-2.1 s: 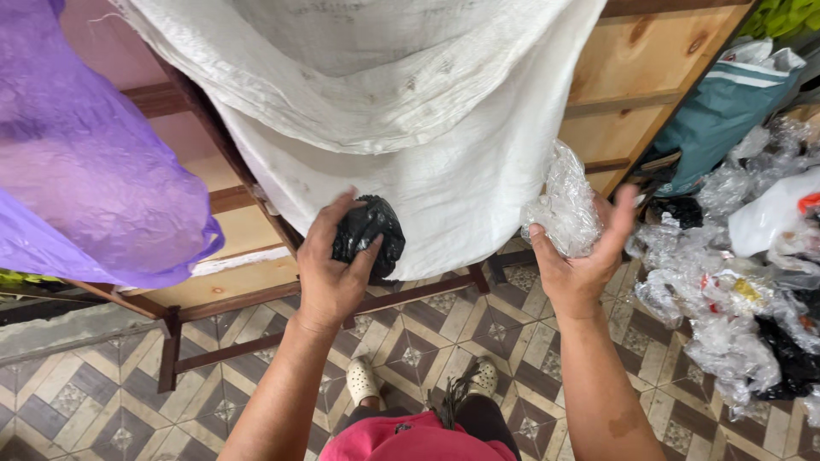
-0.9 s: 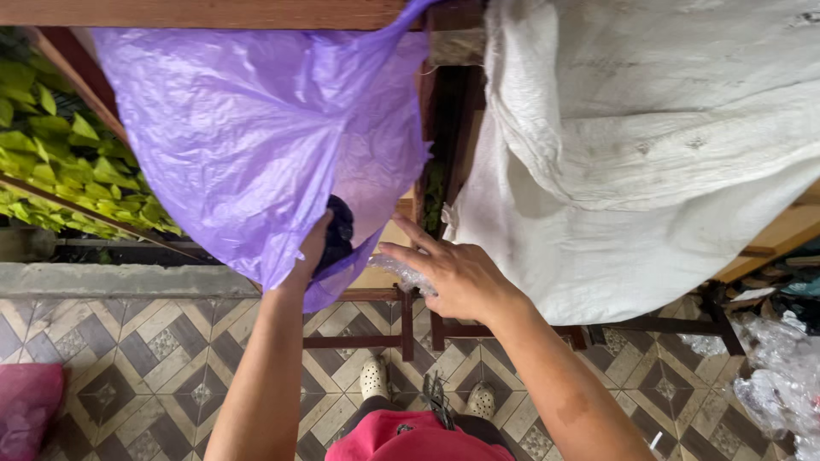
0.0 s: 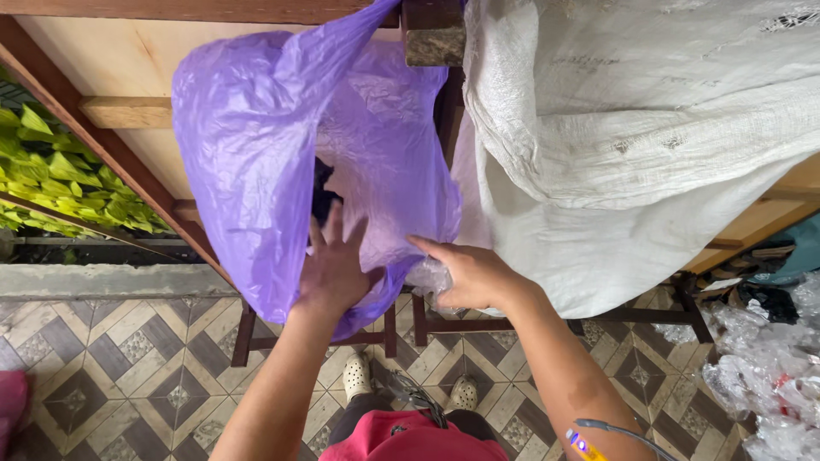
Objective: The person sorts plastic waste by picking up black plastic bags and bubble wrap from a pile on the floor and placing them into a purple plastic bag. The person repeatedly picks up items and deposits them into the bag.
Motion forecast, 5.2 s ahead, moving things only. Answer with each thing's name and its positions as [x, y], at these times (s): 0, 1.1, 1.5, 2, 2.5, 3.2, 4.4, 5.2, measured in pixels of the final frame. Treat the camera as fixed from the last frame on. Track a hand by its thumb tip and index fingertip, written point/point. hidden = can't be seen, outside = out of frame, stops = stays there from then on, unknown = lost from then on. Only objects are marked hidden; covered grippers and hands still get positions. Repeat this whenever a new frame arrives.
wad of clear bubble wrap: [432, 278] [371, 249] [350, 239] [350, 239] hidden hidden hidden hidden
purple plastic bag: [307, 173] [345, 157] [321, 145] [353, 192] [353, 192] hidden hidden hidden
left hand: [379, 276]/[359, 220] [394, 282]/[389, 254] [407, 240]/[409, 228] [538, 299]/[552, 244] [763, 398]/[782, 382] outside outside outside
right hand: [452, 304]/[413, 238] [398, 247]/[392, 199] [448, 263]/[447, 238] [599, 348]/[615, 318] outside outside outside outside

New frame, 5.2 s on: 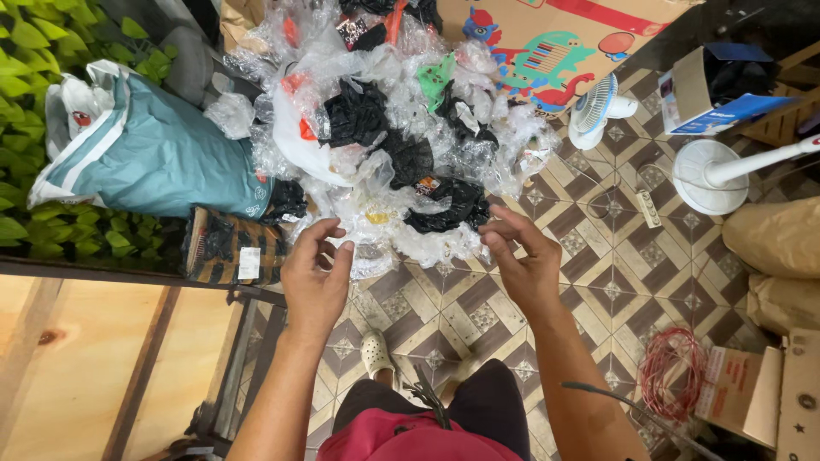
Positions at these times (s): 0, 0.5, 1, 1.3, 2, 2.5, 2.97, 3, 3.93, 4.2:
large crumpled black plastic bag: [448, 206] [448, 206] [448, 206] [448, 206] [448, 206] [448, 206] [438, 185] [439, 185] [478, 136] [472, 152]
crumpled translucent plastic piece: hidden hidden [427, 160] [427, 160] [401, 184] [392, 199] [377, 202] [378, 202] [441, 169] [477, 160]
left hand: [347, 244]/[336, 224] [399, 179]/[390, 169] [406, 173]/[402, 170] [399, 189]/[395, 185] [387, 210]/[381, 206] [395, 209]/[377, 195] [380, 206]/[373, 203] [381, 206]/[374, 203] [448, 192]/[419, 165] [473, 183]/[462, 162]
right hand: [485, 236]/[492, 209] [510, 131]/[508, 112] [486, 127]/[482, 118] [452, 163]/[449, 152] [406, 198]/[403, 174] [394, 216]/[388, 206] [414, 204]/[404, 183] [413, 203]/[404, 184] [467, 145]/[480, 121] [475, 165]/[476, 129]

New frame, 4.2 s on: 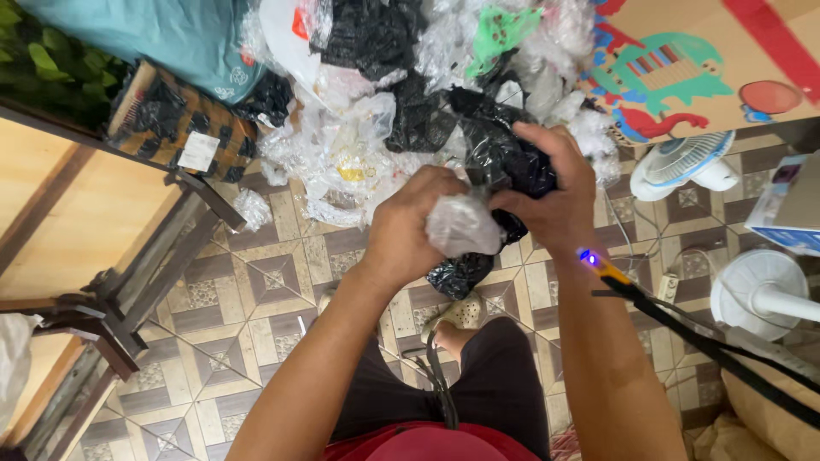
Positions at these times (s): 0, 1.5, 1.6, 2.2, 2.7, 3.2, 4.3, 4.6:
large crumpled black plastic bag: [504, 166] [605, 180] [519, 222] [437, 371] [310, 330] [321, 337] outside outside
crumpled translucent plastic piece: [461, 225] [38, 281] [140, 312] outside outside hidden outside hidden
left hand: [463, 233]/[460, 186] [234, 241]/[231, 210] [316, 267]/[317, 242] [332, 382]/[277, 273] [4, 377]/[91, 326] outside outside outside
right hand: [484, 201]/[521, 134] [691, 190]/[661, 121] [620, 194]/[587, 140] [551, 403]/[443, 288] [350, 349]/[340, 267] [357, 344]/[335, 256] outside unknown

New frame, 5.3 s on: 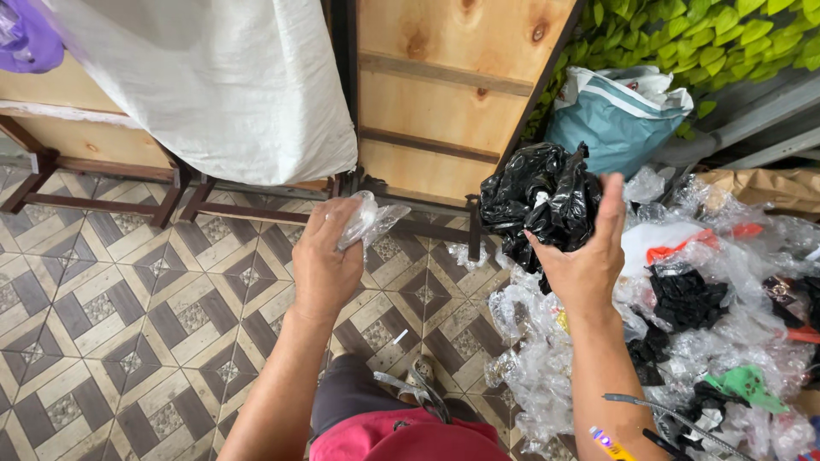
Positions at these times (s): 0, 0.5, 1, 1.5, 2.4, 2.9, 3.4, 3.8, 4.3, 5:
purple plastic bag: [26, 36] [26, 36] [26, 36] [26, 36] [26, 36] [26, 36] [26, 36] outside outside outside
large crumpled black plastic bag: [541, 202] [455, 167] [323, 128] [316, 79] [143, 36] [107, 34] outside outside outside outside
crumpled translucent plastic piece: [368, 222] [278, 179] [118, 130] [123, 107] outside outside outside outside outside outside
left hand: [353, 235]/[358, 198] [269, 198]/[253, 143] [122, 147]/[64, 87] [133, 128]/[117, 92] outside outside outside outside outside outside
right hand: [527, 232]/[620, 180] [438, 197]/[484, 130] [293, 149]/[328, 81] [295, 102]/[303, 16] [84, 45]/outside [38, 32]/outside outside outside outside outside

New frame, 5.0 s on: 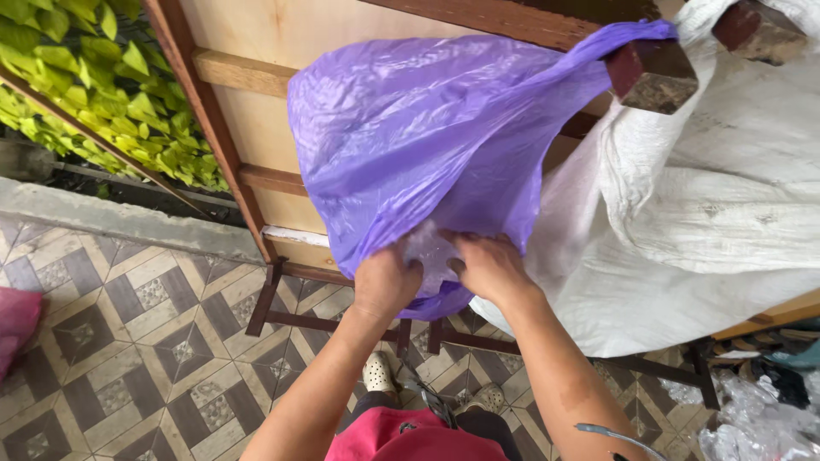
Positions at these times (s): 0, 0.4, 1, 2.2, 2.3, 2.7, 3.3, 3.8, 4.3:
purple plastic bag: [416, 160] [453, 192] [471, 196] [606, 301] [606, 301] [606, 301] hidden hidden hidden
crumpled translucent plastic piece: [428, 254] [489, 183] [478, 276] hidden hidden hidden hidden hidden hidden
left hand: [415, 261]/[410, 223] [461, 204]/[487, 167] [475, 294]/[467, 281] [765, 451]/[805, 433] [786, 459]/[813, 449] outside outside outside outside
right hand: [443, 266]/[440, 224] [469, 336]/[470, 282] [519, 326]/[524, 290] outside outside outside outside outside outside

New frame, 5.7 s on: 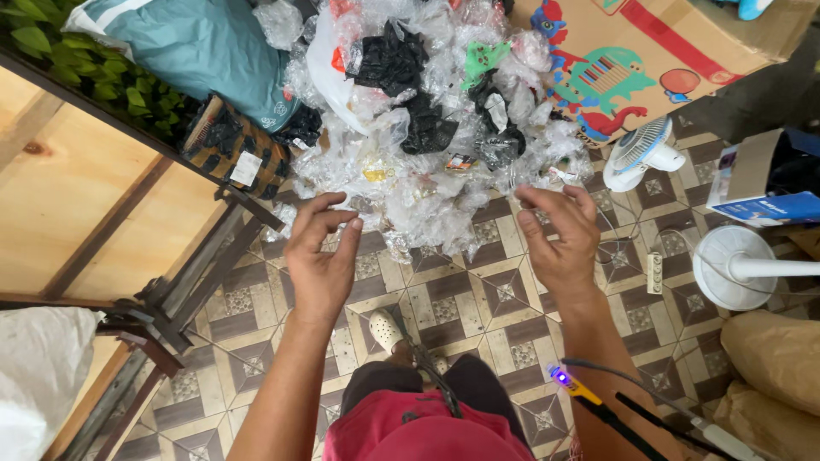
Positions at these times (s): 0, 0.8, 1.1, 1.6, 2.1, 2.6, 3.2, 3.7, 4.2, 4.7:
crinkled clear plastic wrap: [433, 220] [433, 220] [433, 220] [433, 220] [433, 220] [416, 197] [383, 213] [370, 216] [378, 206] [387, 202]
stained clear plastic bag: hidden hidden hidden hidden [435, 209] [435, 209] [435, 209] [435, 209] [407, 201] [434, 218]
left hand: [359, 221]/[354, 211] [413, 189]/[402, 176] [429, 192]/[417, 180] [405, 215]/[399, 207] [391, 220]/[379, 209] [406, 212]/[386, 201] [387, 213]/[377, 207] [375, 221]/[364, 215] [383, 211]/[373, 203] [391, 209]/[381, 199]
right hand: [515, 211]/[519, 191] [536, 145]/[537, 129] [513, 150]/[512, 130] [451, 213]/[446, 196] [444, 229]/[431, 217] [434, 187]/[431, 182] [397, 224]/[392, 215] [411, 224]/[406, 224] [419, 197]/[416, 184] [448, 217]/[449, 202]

